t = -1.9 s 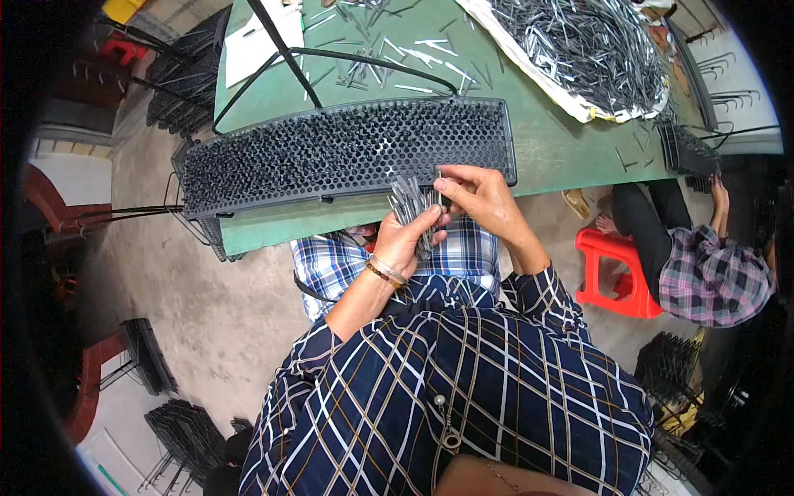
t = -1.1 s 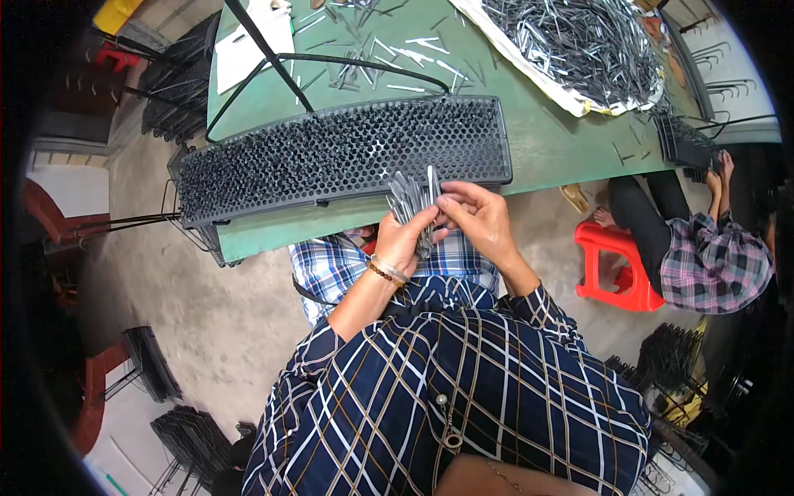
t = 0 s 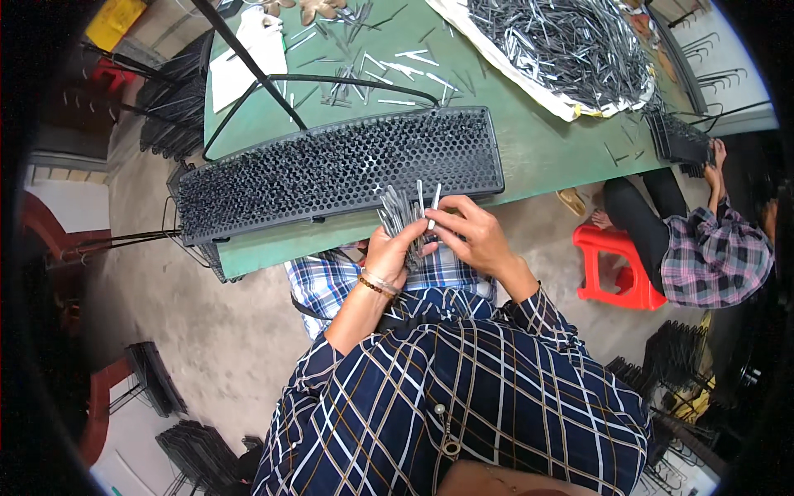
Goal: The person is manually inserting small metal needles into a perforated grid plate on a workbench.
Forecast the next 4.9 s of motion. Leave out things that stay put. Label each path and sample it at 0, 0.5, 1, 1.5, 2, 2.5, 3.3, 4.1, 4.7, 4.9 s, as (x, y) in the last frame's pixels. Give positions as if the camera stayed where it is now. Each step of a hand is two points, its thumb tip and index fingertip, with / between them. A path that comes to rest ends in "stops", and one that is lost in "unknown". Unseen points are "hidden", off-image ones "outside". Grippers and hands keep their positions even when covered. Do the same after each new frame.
metal needle: (434, 206) (435, 208) (436, 209) (437, 211) (448, 173) (429, 131) hidden hidden hidden hidden
right hand: (443, 229)/(432, 211) (440, 230)/(433, 215) (436, 228)/(433, 217) (442, 215)/(441, 197) (457, 171)/(450, 159) (438, 134)/(432, 122) (439, 160)/(437, 151) (455, 134)/(457, 120) (446, 141)/(447, 131) (444, 148)/(447, 137)

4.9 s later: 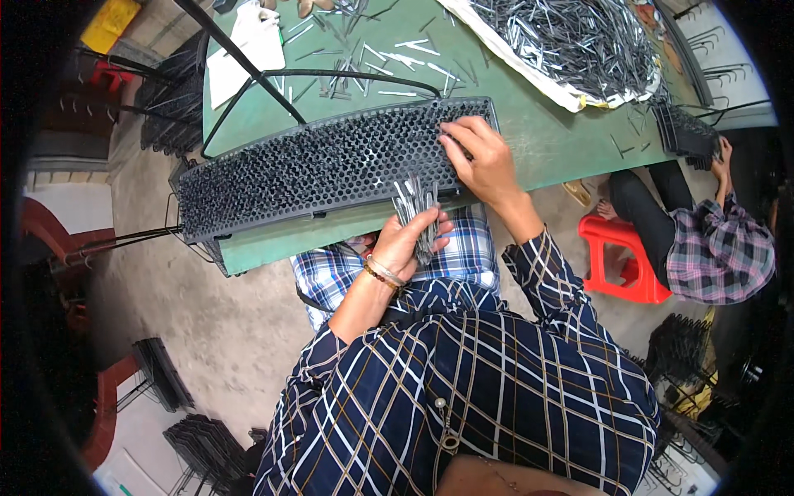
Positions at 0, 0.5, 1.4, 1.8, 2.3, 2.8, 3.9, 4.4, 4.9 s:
metal needle: hidden hidden (449, 204) (445, 205) (450, 204) (468, 128) hidden hidden hidden
right hand: (445, 141)/(447, 129) (467, 121)/(466, 114) (450, 182)/(447, 183) (444, 177)/(440, 177) (448, 188)/(447, 187) (471, 120)/(469, 114) (467, 128)/(465, 114) (462, 135)/(456, 123) (459, 126)/(460, 121)

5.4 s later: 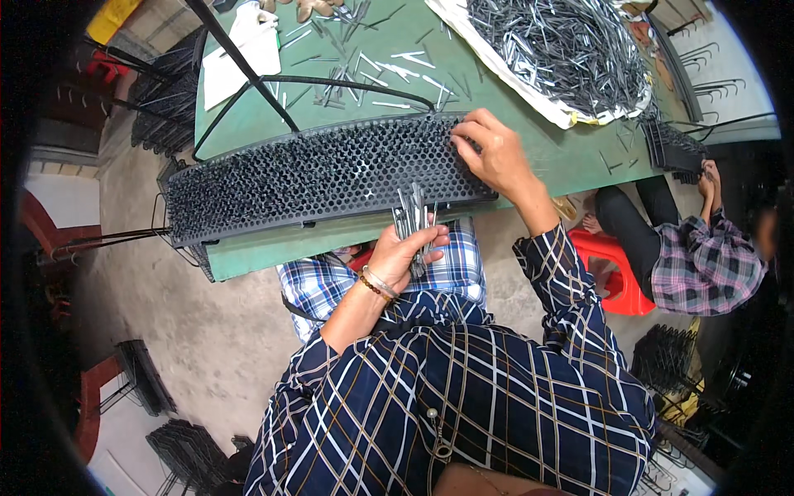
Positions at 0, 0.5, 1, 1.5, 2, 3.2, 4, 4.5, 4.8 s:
metal needle: hidden hidden hidden hidden hidden hidden (439, 202) (484, 142) hidden
right hand: (456, 140)/(458, 133) (450, 151)/(457, 150) (455, 135)/(458, 131) (463, 141)/(465, 137) (458, 152)/(459, 144) (471, 143)/(472, 130) (448, 184)/(446, 177) (490, 136)/(491, 124) (479, 133)/(482, 120)

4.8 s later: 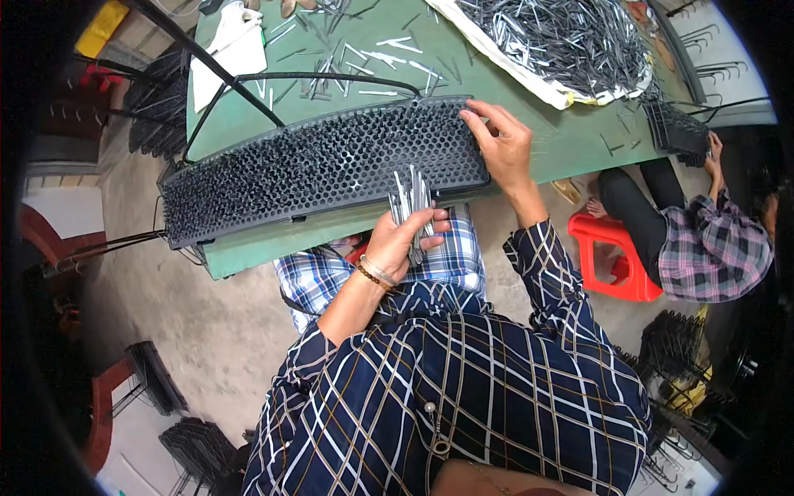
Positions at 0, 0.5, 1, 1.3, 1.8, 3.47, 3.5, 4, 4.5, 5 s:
metal needle: hidden (424, 199) (455, 176) (472, 135) (478, 115) hidden hidden hidden hidden hidden
metal needle: hidden hidden hidden hidden hidden hidden hidden (488, 131) (482, 110) hidden
right hand: (467, 116)/(470, 103) (428, 184)/(431, 172) (466, 156)/(459, 146) (487, 118)/(483, 110) (486, 117)/(482, 110) (474, 141)/(470, 129) (467, 148)/(463, 136) (502, 121)/(496, 116) (488, 110)/(489, 104) (476, 123)/(479, 115)

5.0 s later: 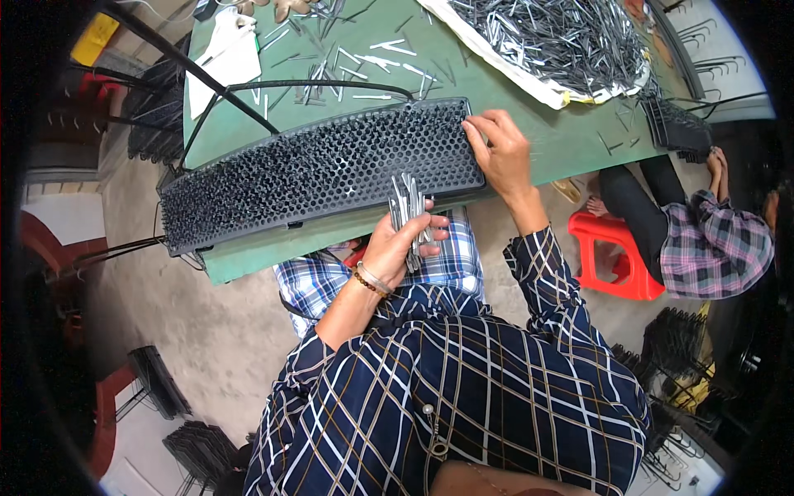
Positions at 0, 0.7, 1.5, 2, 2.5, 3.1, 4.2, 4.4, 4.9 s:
bundle of metal needles: (407, 208) (418, 213) (415, 214) (413, 212) (414, 214) (399, 220) (387, 216) stops
metal needle: hidden hidden hidden hidden hidden hidden (410, 212) (422, 141) hidden
left hand: (426, 213)/(431, 205) (437, 222)/(442, 211) (434, 226)/(435, 208) (432, 225)/(433, 206) (434, 227)/(434, 207) (420, 224)/(422, 209) (405, 211)/(413, 212) (407, 212)/(415, 211) (412, 220)/(417, 215)
right hand: (470, 126)/(473, 118) (494, 119)/(489, 115) (472, 115)/(474, 109) (478, 115)/(481, 113) (476, 121)/(477, 112) (417, 135)/(412, 131) (411, 188)/(406, 180) (423, 137)/(419, 124) (392, 139)/(385, 129)

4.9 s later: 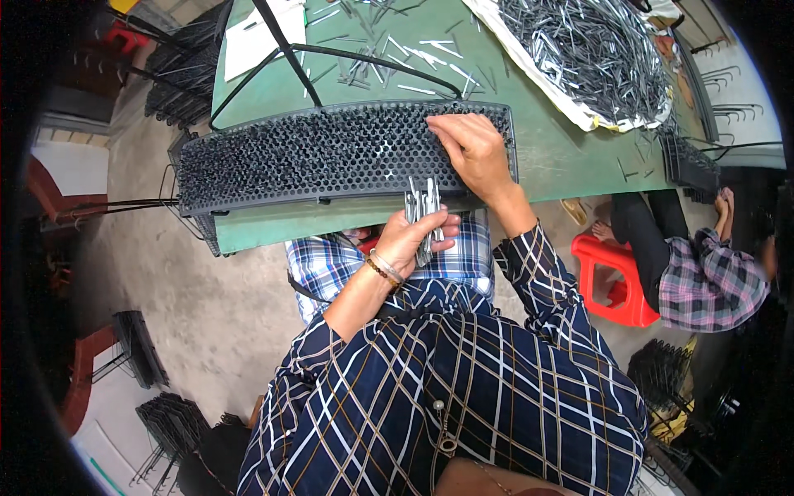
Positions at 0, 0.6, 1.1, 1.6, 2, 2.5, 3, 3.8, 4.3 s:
metal needle: hidden hidden hidden (443, 191) (467, 131) hidden hidden hidden hidden
metal needle: hidden hidden hidden hidden hidden hidden (447, 192) (457, 126) hidden
right hand: (439, 131)/(435, 120) (445, 159)/(442, 151) (440, 142)/(439, 132) (441, 183)/(442, 175) (468, 124)/(466, 116) (444, 141)/(446, 128) (452, 177)/(448, 180) (467, 124)/(462, 117) (452, 173)/(449, 172)

